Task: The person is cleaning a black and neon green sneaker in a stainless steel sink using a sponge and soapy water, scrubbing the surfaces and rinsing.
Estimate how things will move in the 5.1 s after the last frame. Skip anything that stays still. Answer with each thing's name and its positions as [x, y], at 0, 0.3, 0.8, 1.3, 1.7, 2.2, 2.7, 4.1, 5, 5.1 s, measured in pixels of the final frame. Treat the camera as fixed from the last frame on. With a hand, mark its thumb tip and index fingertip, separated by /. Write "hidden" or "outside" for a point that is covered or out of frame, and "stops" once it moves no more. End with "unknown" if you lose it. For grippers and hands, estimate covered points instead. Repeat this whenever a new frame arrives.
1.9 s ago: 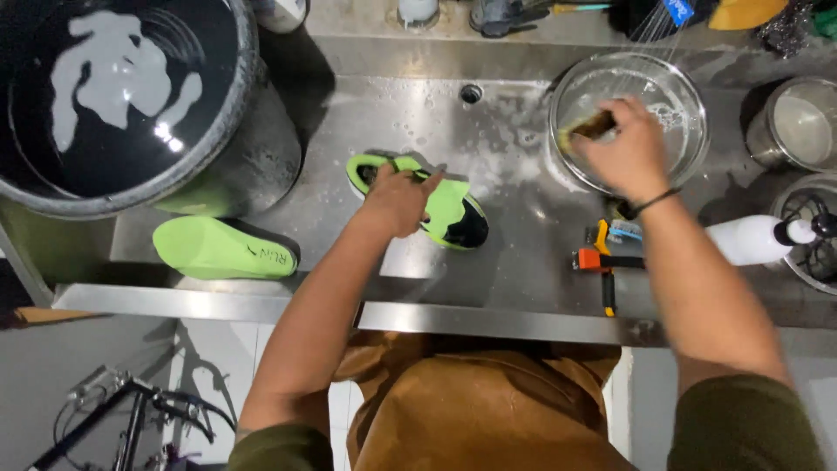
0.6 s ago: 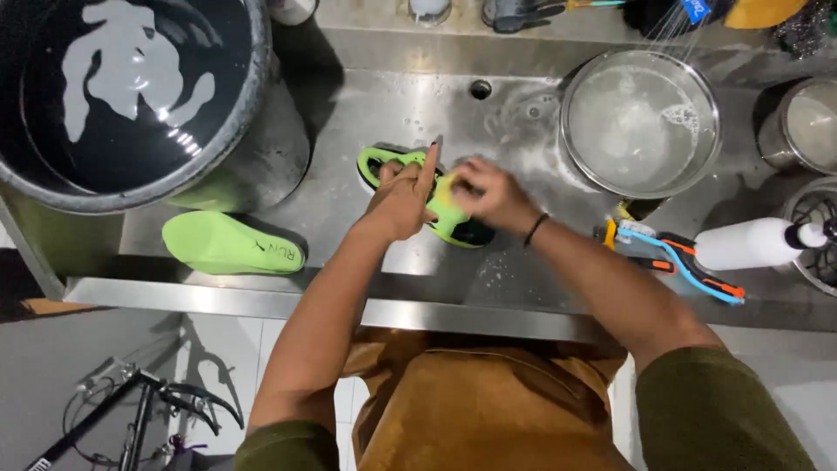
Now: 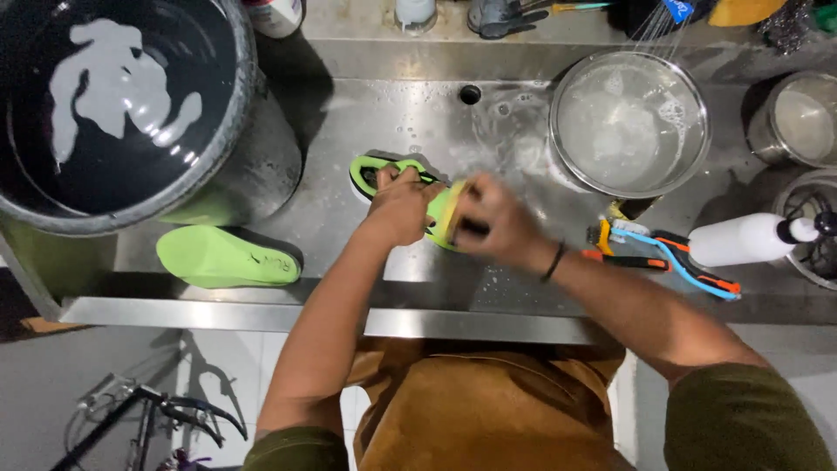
black and neon green sneaker: [418, 200] [425, 206] [422, 203] [406, 201] stops
wooden scrub brush with yellow bristles: [456, 217] [471, 182] [467, 195] [608, 125] [465, 156] [456, 167] [460, 164] [473, 168] [421, 185] [448, 163]
left hand: [434, 220]/[441, 187] [428, 225]/[435, 188] [429, 225]/[432, 173] [426, 232]/[403, 186] [426, 231]/[409, 188] [417, 226]/[399, 181] [409, 211]/[391, 180] [401, 188]/[393, 183] [402, 180]/[403, 175] [401, 181]/[403, 174]
right hand: [449, 239]/[450, 212] [467, 189]/[468, 179] [461, 193]/[465, 171] [590, 128]/[620, 107] [452, 167]/[464, 161] [450, 182]/[448, 167] [443, 178]/[449, 160] [466, 175]/[481, 159] [413, 209]/[414, 176] [438, 162]/[444, 144]

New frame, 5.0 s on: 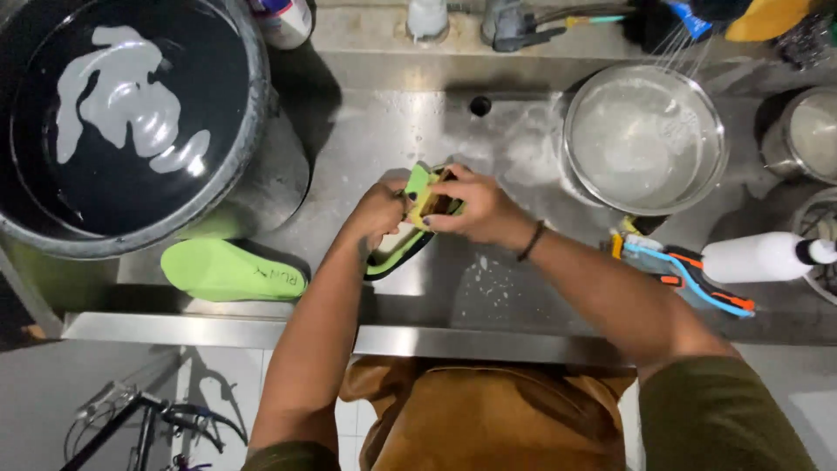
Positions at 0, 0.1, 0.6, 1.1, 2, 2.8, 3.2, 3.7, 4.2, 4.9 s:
black and neon green sneaker: [409, 221] [415, 218] [416, 217] [431, 214] [434, 215] [436, 211] [435, 209] [439, 201] [444, 200] [447, 202]
wooden scrub brush with yellow bristles: [433, 199] [460, 176] [483, 143] [565, 151] [464, 227] [515, 263] [500, 253] [568, 173] [534, 187] [483, 240]
left hand: [414, 194]/[414, 188] [413, 195]/[414, 186] [414, 200]/[416, 187] [435, 232]/[397, 167] [435, 253]/[449, 221] [430, 244]/[437, 228] [437, 272]/[439, 239] [449, 250]/[457, 234] [459, 262]/[455, 244] [454, 258]/[450, 250]
right hand: [425, 223]/[426, 189] [450, 175]/[456, 157] [469, 153]/[484, 140] [554, 178]/[565, 134] [470, 273]/[470, 239] [533, 287]/[503, 241] [505, 272]/[515, 236] [557, 196]/[575, 138] [535, 198]/[544, 161] [494, 258]/[483, 227]

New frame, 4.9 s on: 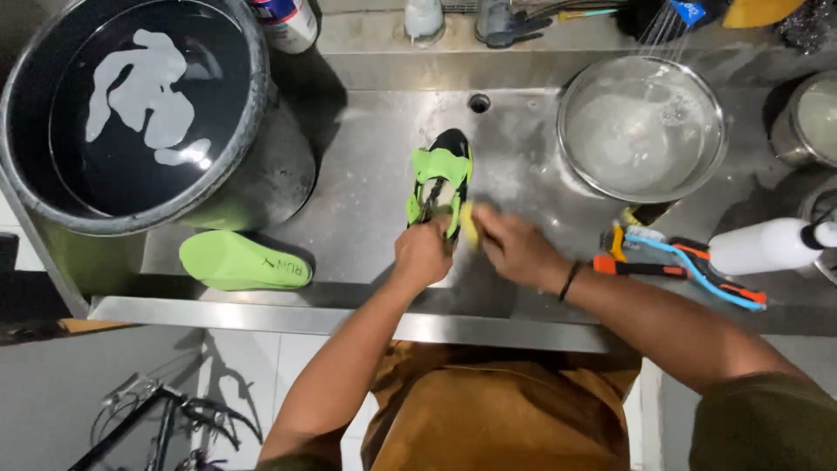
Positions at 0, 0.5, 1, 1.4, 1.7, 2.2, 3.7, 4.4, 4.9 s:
black and neon green sneaker: [439, 188] [439, 188] [437, 192] [442, 191] [439, 191] [436, 192] [437, 196] [437, 201] [444, 211]
wooden scrub brush with yellow bristles: [475, 225] [458, 208] [476, 212] [482, 184] [484, 178] [610, 127] [542, 117] [492, 212] [514, 222]
left hand: [447, 243]/[444, 236] [449, 246]/[446, 230] [445, 242]/[452, 222] [449, 249]/[448, 233] [446, 245]/[447, 235] [439, 239]/[445, 204] [416, 214]/[421, 195] [445, 206]/[434, 214] [466, 235]/[454, 236]
right hand: [486, 243]/[474, 212] [463, 218]/[460, 189] [483, 228]/[474, 198] [484, 207]/[487, 169] [490, 194]/[499, 157] [605, 145]/[616, 107] [543, 136]/[552, 88] [503, 232]/[486, 197] [527, 244]/[509, 201]

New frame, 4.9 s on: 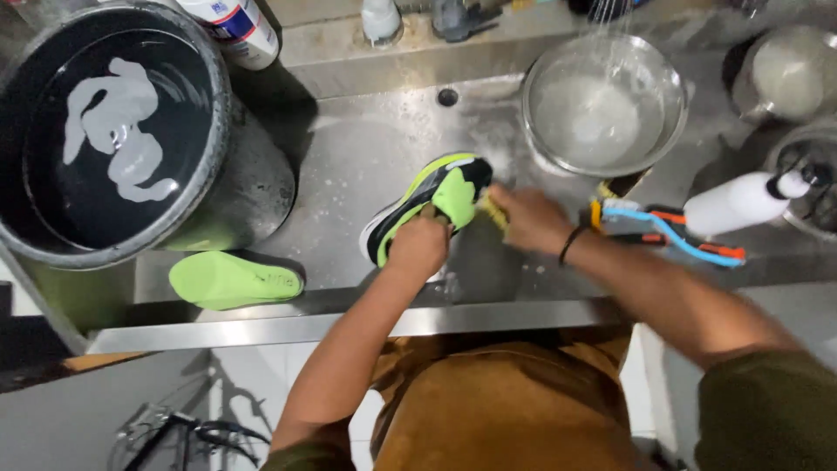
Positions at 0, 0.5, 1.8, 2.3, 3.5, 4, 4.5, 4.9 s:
black and neon green sneaker: [426, 208] [433, 216] [429, 221] [450, 210] [437, 200] [437, 194] stops
wooden scrub brush with yellow bristles: [496, 212] [534, 167] [511, 218] [579, 186] [579, 104] [466, 139] [452, 130] [459, 111]
left hand: [450, 229]/[439, 231] [418, 218]/[414, 224] [418, 204]/[432, 201] [411, 243]/[404, 240] [416, 209]/[422, 213] [410, 207]/[420, 221] [415, 208]/[417, 224] [420, 210]/[416, 222]
right hand: [511, 232]/[489, 192] [548, 180]/[540, 138] [514, 222]/[506, 190] [496, 262]/[525, 225] [587, 98]/[596, 64] [467, 123]/[475, 99] [459, 110]/[462, 105] [464, 88]/[467, 93]

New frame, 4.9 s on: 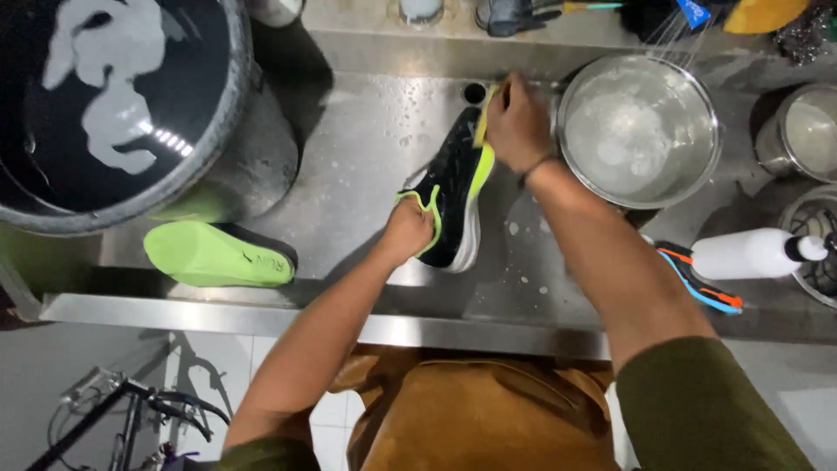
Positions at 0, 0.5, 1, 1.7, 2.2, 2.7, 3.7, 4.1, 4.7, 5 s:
black and neon green sneaker: [451, 190] [448, 185] [440, 184] [418, 182] [421, 202] [408, 212] [406, 209] [411, 210] [413, 215] [422, 207]
wooden scrub brush with yellow bristles: [490, 115] [475, 125] [429, 194] [531, 187] [616, 128] [432, 203] [445, 162] [455, 163] [429, 163] [482, 179]
left hand: [427, 209]/[421, 221] [428, 208]/[424, 215] [416, 206]/[421, 197] [398, 227]/[397, 219] [384, 199]/[402, 155] [407, 262]/[391, 199] [396, 253]/[386, 205] [401, 259]/[387, 212] [393, 261]/[388, 212] [413, 245]/[395, 194]
right hand: [501, 92]/[503, 97] [480, 99]/[487, 103] [431, 202]/[432, 178] [534, 190]/[529, 166] [615, 134]/[611, 96] [455, 192]/[452, 182] [451, 162]/[453, 159] [452, 164]/[455, 157] [433, 169]/[438, 173] [471, 187]/[480, 176]

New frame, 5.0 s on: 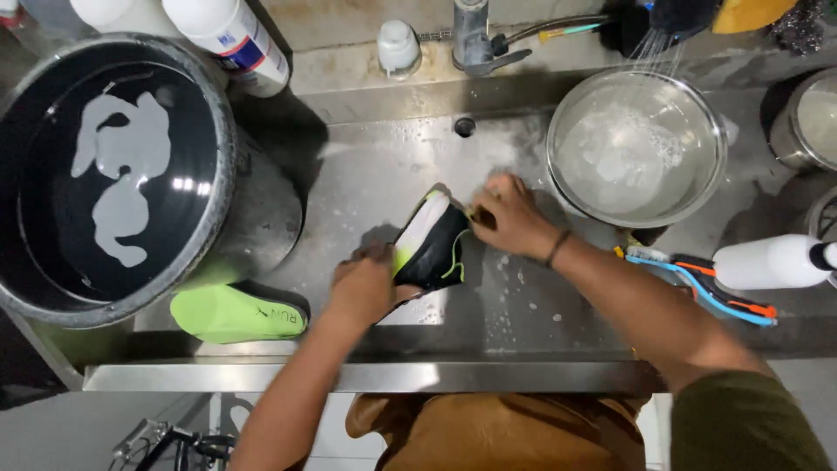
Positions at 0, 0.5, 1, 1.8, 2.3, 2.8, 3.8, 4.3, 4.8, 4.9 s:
black and neon green sneaker: [421, 251] [413, 250] [418, 242] [417, 251] [425, 249] [438, 247] [427, 264] [416, 281] [410, 276] [413, 271]
wooden scrub brush with yellow bristles: [480, 213] [571, 208] [490, 225] [481, 235] [501, 231] [494, 235] [478, 218] [432, 258] [463, 231] [492, 216]
left hand: [415, 291]/[394, 242] [453, 242]/[437, 185] [445, 237]/[441, 174] [448, 246]/[451, 214] [455, 241]/[432, 214] [456, 241]/[411, 220] [406, 299]/[404, 216] [401, 308]/[396, 237] [395, 313]/[379, 249] [389, 315]/[369, 251]
right hand: [470, 223]/[478, 211] [550, 241]/[560, 205] [489, 239]/[496, 219] [476, 246]/[481, 218] [488, 254]/[499, 226] [488, 250]/[498, 221] [470, 229]/[480, 203] [428, 265]/[429, 235] [454, 245]/[456, 222] [475, 230]/[478, 212]

